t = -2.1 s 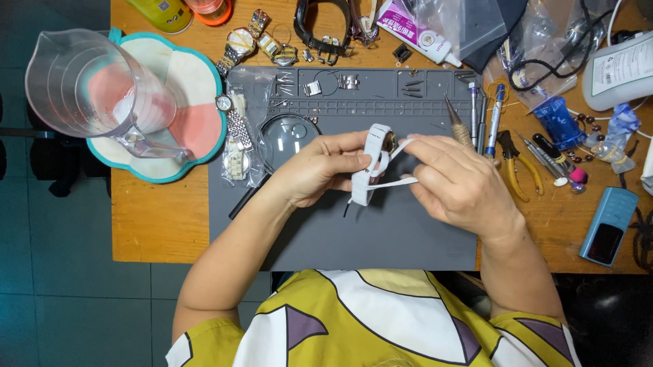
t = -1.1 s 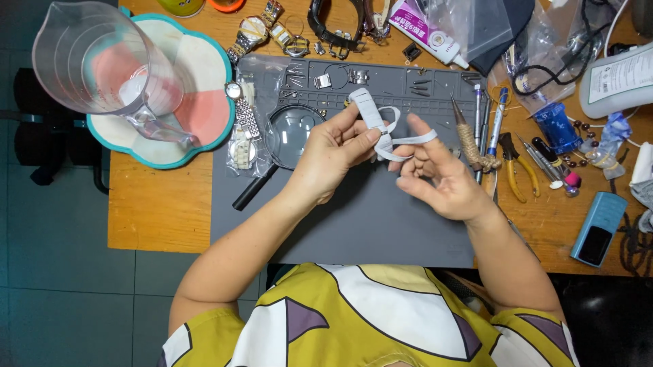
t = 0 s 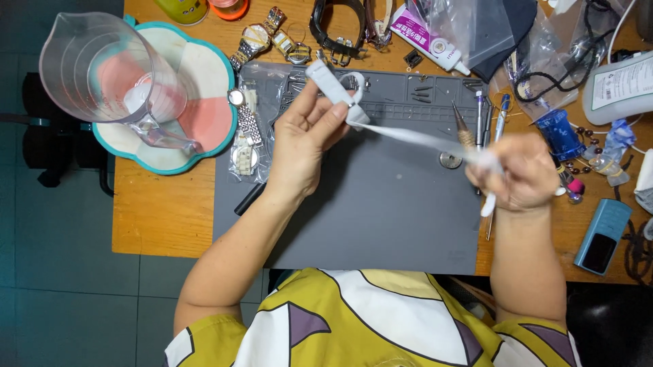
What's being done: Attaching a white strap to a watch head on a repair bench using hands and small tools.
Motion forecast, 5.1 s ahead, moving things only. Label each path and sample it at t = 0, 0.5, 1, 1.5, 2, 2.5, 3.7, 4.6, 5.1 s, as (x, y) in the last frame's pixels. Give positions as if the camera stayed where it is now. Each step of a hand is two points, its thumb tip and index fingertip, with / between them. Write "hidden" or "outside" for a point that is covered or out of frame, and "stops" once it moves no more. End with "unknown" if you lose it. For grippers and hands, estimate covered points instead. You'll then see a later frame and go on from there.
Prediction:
metal-band wristwatch: (335, 90) (388, 129) (391, 146) (396, 142) (386, 129) (367, 112) (416, 195) (420, 164) (407, 154)
white flat shoelace: (413, 138) (371, 203) (396, 162) (410, 164) (422, 168) (430, 147) (483, 139) (472, 118) (460, 123)
left hand: (345, 107)/(336, 77) (392, 153)/(385, 105) (401, 161)/(401, 113) (404, 172)/(403, 125) (389, 153)/(390, 109) (366, 135)/(379, 100) (408, 207)/(427, 189) (411, 182)/(423, 186) (403, 178)/(425, 148)
right hand: (509, 165)/(487, 161) (401, 166)/(404, 147) (410, 174)/(398, 139) (417, 165)/(404, 160) (462, 182)/(455, 194) outside (559, 100)/(562, 82) (436, 144)/(431, 133) (409, 172)/(403, 166)

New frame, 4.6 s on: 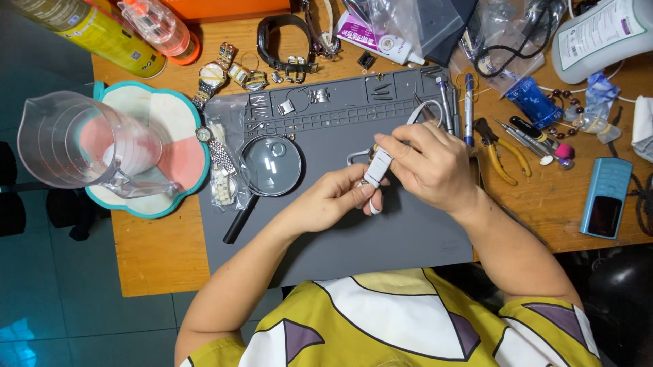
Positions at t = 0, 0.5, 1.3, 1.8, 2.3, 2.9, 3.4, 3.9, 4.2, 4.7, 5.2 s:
metal-band wristwatch: (377, 168) (363, 161) (354, 179) (367, 192) (376, 184) (365, 158) (362, 153) (278, 108) (279, 102) (368, 159) (314, 115)
white flat shoelace: (416, 114) (407, 121) (448, 117) (348, 131) (364, 122) (368, 109) (377, 117) (346, 168) (353, 205) (349, 234) (370, 150)
left hand: (373, 187)/(387, 188) (363, 185)/(381, 152) (347, 185)/(366, 186) (365, 198)/(366, 210) (366, 199)/(382, 166) (360, 171)/(375, 143) (358, 161)/(368, 148) (282, 117)/(281, 94) (285, 114)/(278, 78) (370, 180)/(375, 132) (320, 145)/(320, 102)
right hand: (387, 146)/(380, 137) (367, 178)/(361, 174) (627, 59)/(619, 45) (377, 182)/(369, 176) (379, 151)/(375, 154) (384, 162)/(373, 152) (374, 174)/(380, 181) (410, 216)/(382, 195) (461, 245)/(419, 222) (370, 170)/(372, 170) (423, 171)/(413, 181)

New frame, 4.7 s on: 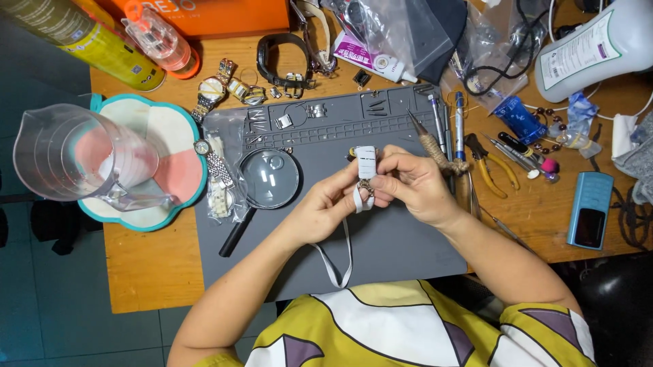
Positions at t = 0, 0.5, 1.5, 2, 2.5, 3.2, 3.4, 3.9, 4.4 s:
metal-band wristwatch: (365, 171) (313, 129) (343, 157) (361, 181) (360, 168) (285, 116) (276, 116) (357, 162) (348, 145)
white flat shoelace: (347, 245) (368, 163) (390, 244) (393, 245) (389, 241) (396, 162) (408, 190) (360, 191) (363, 186)
left hand: (367, 192)/(372, 145) (319, 157)/(319, 116) (343, 166)/(348, 135) (365, 187)/(375, 164) (365, 187)/(365, 157) (301, 142)/(297, 111) (291, 134)/(286, 105) (369, 184)/(367, 152) (348, 175)/(354, 151)
right hand: (367, 182)/(370, 182) (418, 183)/(409, 193) (397, 163)/(381, 157) (369, 173)/(370, 184) (373, 181)/(369, 187) (493, 202)/(490, 199) (567, 271)/(544, 260) (366, 173)/(364, 171) (370, 196)/(367, 202)

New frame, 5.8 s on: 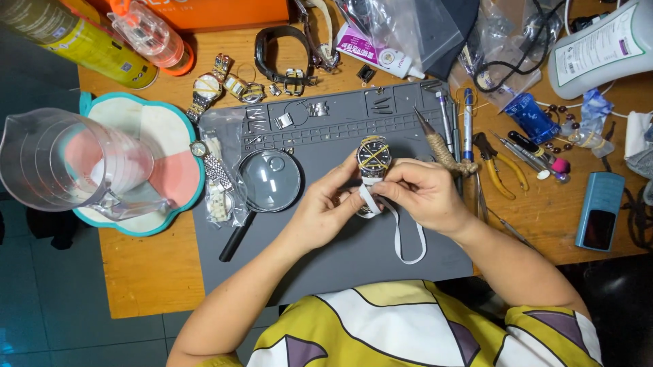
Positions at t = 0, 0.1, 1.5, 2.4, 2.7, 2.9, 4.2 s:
metal-band wristwatch: (373, 163) (372, 163) (285, 120) (318, 134) (366, 171) (364, 171) (376, 185)
white flat shoelace: (398, 234) (396, 234) (380, 213) (320, 245) (350, 254) (348, 255) (413, 265)
left hand: (374, 196)/(368, 147) (367, 192)/(361, 148) (298, 144)/(289, 117) (328, 159)/(326, 127) (381, 202)/(376, 150) (376, 200)/(376, 152) (377, 222)/(381, 158)
right hand: (375, 186)/(378, 191) (371, 188)/(379, 194) (473, 297)/(439, 279) (433, 198)/(420, 202) (375, 190)/(366, 174) (369, 190)/(365, 189) (388, 214)/(379, 203)

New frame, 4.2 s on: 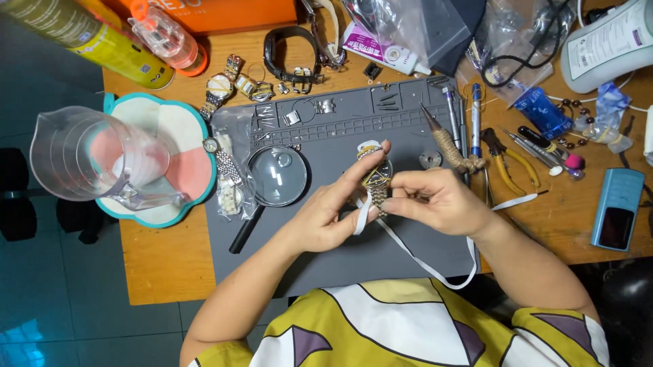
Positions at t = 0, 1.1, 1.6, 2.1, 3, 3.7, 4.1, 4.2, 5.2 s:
metal-band wristwatch: (377, 177) (353, 170) (282, 138) (264, 156) (353, 168) (349, 159) (278, 121) (301, 127) (323, 133)
white flat shoelace: (413, 257) (419, 265) (359, 178) (378, 218) (473, 195) (373, 211) (357, 211) (349, 210) (355, 214)
left hand: (377, 213)/(380, 150) (357, 178)/(370, 160) (275, 138)/(298, 130) (249, 153)/(271, 160) (362, 176)/(370, 152) (341, 155)/(355, 139) (272, 123)/(281, 103) (291, 127)/(304, 106) (320, 139)/(323, 113)
right hand: (390, 207)/(381, 196) (367, 204)/(363, 202) (461, 231)/(440, 224) unknown

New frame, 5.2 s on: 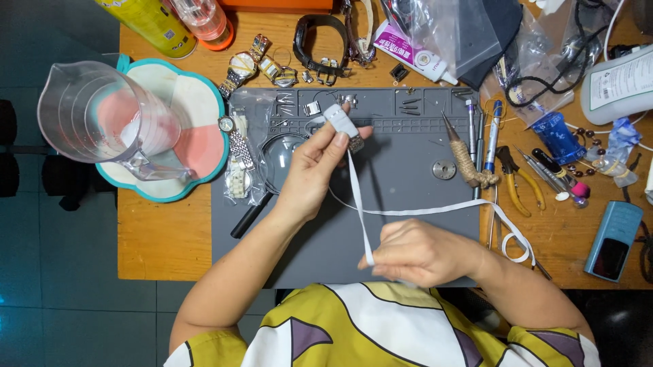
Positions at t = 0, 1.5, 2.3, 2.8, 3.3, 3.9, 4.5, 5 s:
metal-band wristwatch: (344, 126) (335, 122) (357, 141) (364, 144) (421, 113) (401, 127) (404, 115) (417, 145)
white flat shoelace: (367, 212) (372, 211) (377, 206) (404, 205) (431, 211) (422, 185) (371, 190) (377, 191)
left hand: (342, 133)/(347, 106) (332, 127)/(343, 103) (362, 152)/(371, 136) (364, 153)/(378, 140) (413, 129)/(421, 84) (403, 130)/(413, 117) (401, 131)/(410, 106) (406, 161)/(428, 122)
right hand: (377, 266)/(359, 268) (373, 291)/(371, 264) (375, 249)/(374, 243) (412, 217)/(409, 224) (426, 124)/(420, 104) (415, 154)/(409, 148) (424, 183)/(415, 175) (421, 161)/(418, 162)

